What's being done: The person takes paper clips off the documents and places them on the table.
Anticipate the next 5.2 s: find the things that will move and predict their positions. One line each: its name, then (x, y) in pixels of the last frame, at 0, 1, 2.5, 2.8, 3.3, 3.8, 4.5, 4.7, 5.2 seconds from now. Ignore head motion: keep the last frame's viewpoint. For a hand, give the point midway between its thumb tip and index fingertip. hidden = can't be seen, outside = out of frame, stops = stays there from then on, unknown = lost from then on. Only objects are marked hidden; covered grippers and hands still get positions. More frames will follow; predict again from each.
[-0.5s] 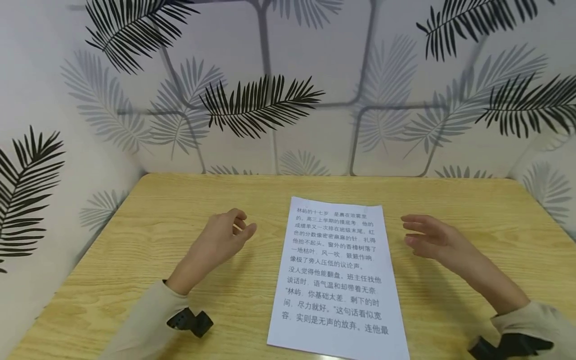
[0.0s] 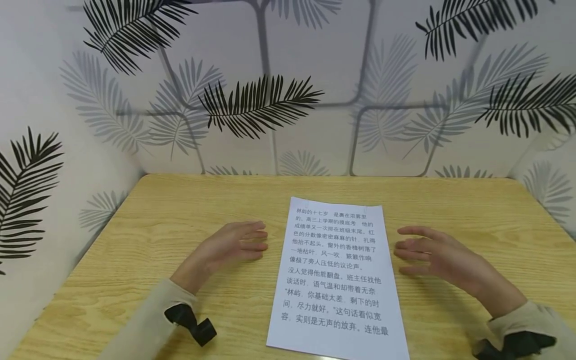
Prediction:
printed white paper document: (337, 274) (336, 276) (331, 247) (332, 249) (330, 242) (332, 238) (330, 248) (331, 251) (336, 254)
small paper clip: (364, 210) (359, 212) (369, 160) (368, 161) (380, 147) hidden hidden hidden hidden
left hand: (266, 223) (286, 239) (278, 220) (278, 220) (276, 213) (276, 210) (274, 214) (275, 216) (278, 220)
right hand: (394, 232) (388, 234) (389, 220) (400, 191) (381, 141) (378, 139) (381, 153) (383, 154) (391, 154)

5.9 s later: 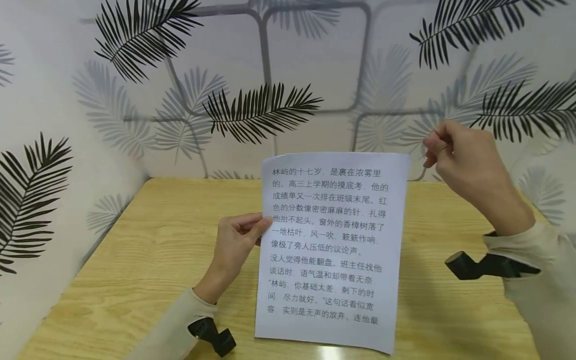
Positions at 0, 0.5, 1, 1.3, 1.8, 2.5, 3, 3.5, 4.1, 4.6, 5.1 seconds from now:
printed white paper document: (330, 249) (330, 247) (330, 248) (330, 249) (332, 250) (338, 254) (338, 254) (340, 260) (328, 246) (318, 233) (316, 231)
small paper clip: (425, 153) (438, 178) (417, 245) (416, 251) stops
small paper clip: hidden hidden hidden hidden hidden hidden hidden (298, 165) (340, 148) (402, 164) (434, 177)
left hand: (277, 217) (276, 216) (276, 216) (276, 216) (278, 218) (283, 220) (283, 219) (284, 222) (276, 215) (265, 208) (264, 207)
right hand: (419, 149) (427, 191) (412, 236) (413, 228) (399, 138) (298, 158) (302, 158) (310, 159) (350, 140) (409, 154) (430, 192)

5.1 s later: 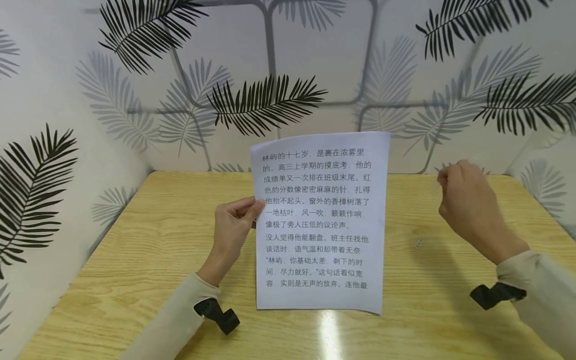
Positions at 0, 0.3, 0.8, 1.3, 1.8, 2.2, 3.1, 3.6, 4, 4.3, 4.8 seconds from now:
printed white paper document: (320, 223) (320, 223) (321, 223) (321, 224) (321, 224) (322, 225) (321, 226) (326, 227) (331, 222) stops
small paper clip: (438, 170) (436, 195) (432, 231) (429, 238) (428, 240) (427, 242) (424, 244) hidden hidden hidden hidden
right hand: (434, 185) (432, 209) (430, 223) (425, 228) (425, 231) (423, 232) (397, 216) (377, 232) (382, 226) stops

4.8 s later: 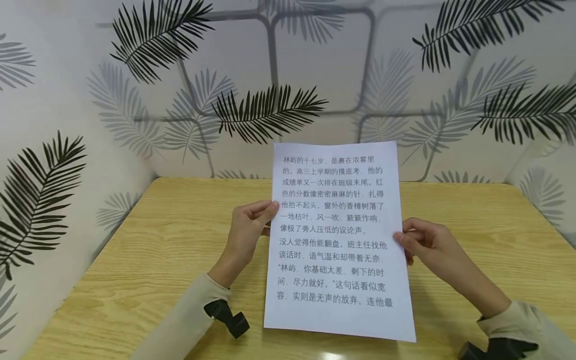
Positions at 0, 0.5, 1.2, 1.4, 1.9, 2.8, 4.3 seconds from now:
printed white paper document: (337, 234) (338, 238) (336, 249) (336, 251) (334, 254) (334, 260) hidden
left hand: (282, 203) (283, 206) (285, 217) (285, 218) (285, 220) (287, 225) unknown
right hand: (387, 234) (385, 236) (381, 245) (380, 246) (378, 248) (375, 251) unknown

